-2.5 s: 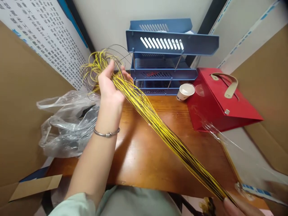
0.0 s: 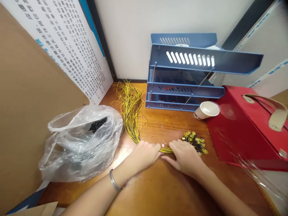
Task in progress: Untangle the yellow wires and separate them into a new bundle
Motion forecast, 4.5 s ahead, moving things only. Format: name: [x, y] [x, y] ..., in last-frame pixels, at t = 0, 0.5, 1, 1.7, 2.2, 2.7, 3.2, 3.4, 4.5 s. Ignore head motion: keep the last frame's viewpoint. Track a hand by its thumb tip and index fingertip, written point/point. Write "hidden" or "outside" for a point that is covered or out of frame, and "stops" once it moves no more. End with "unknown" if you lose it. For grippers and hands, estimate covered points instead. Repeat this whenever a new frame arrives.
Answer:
bundle of yellow and black wires: [136, 137] [139, 142] [153, 147] [161, 145] [160, 148] [159, 150] [161, 150] [159, 148] [150, 145]
left hand: [162, 153]/[156, 151] [170, 149]/[165, 151] [146, 138]/[146, 138] [142, 124]/[141, 127] [122, 95]/[123, 100] [146, 147]/[144, 153] [148, 141]/[146, 134] [143, 128]/[141, 129] [179, 177]/[169, 172]
right hand: [162, 154]/[171, 152] [175, 154]/[171, 152] [192, 140]/[190, 146] [208, 142]/[206, 147] [206, 140]/[206, 147] [207, 140]/[207, 147] [206, 142]/[208, 147] [207, 142]/[209, 147] [194, 141]/[193, 148]

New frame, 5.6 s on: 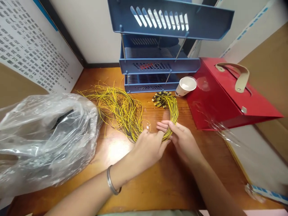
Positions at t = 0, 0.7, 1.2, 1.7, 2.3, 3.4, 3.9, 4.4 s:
bundle of yellow and black wires: [133, 129] [135, 129] [136, 131] [136, 131] [135, 128] [122, 121] [123, 126] [128, 101]
right hand: [167, 121]/[162, 122] [169, 122]/[166, 127] [168, 123]/[165, 127] [167, 122]/[164, 127] [167, 121]/[163, 124] [169, 92]/[164, 98] [183, 95]/[182, 115] [174, 96]/[167, 99]

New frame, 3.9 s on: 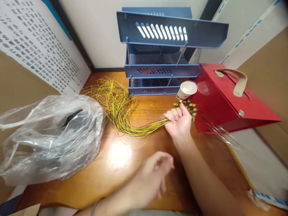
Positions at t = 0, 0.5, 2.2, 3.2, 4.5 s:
bundle of yellow and black wires: [126, 126] [131, 103] [129, 110] [129, 109] [131, 116]
left hand: [168, 154]/[171, 159] [140, 103]/[140, 112] [150, 121]/[144, 127] [170, 107]/[171, 107] [156, 120]/[165, 129]
right hand: [183, 98]/[182, 117] [175, 99]/[168, 102] [181, 159]/[180, 169] [188, 125]/[188, 121] [184, 157]/[180, 153]

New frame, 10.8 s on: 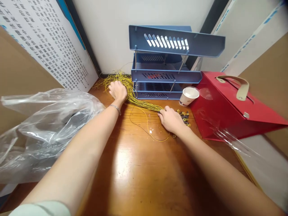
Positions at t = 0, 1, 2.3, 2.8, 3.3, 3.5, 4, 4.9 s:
bundle of yellow and black wires: [137, 102] [137, 102] [143, 106] stops
single yellow-black wire with connector: [146, 123] [146, 123] hidden hidden [132, 139] [128, 127] [130, 137] [131, 130]
left hand: [120, 81]/[122, 83] [126, 67]/[124, 66] unknown
right hand: [158, 117]/[161, 114] [161, 111]/[161, 114] unknown

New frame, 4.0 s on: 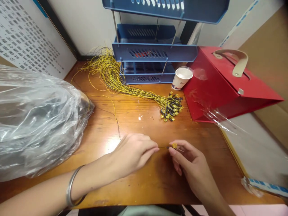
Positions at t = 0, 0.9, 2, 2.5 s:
single yellow-black wire with connector: [118, 126] [120, 119] [116, 114] [116, 114]
single yellow-black wire with connector: hidden hidden [164, 100] [187, 111]
left hand: [157, 149]/[156, 153] [168, 112]/[162, 112] [161, 93]/[166, 97] [144, 81]/[145, 78]
right hand: [169, 148]/[168, 148] [175, 161]/[174, 157] [169, 104]/[167, 110] [216, 129]/[215, 138]

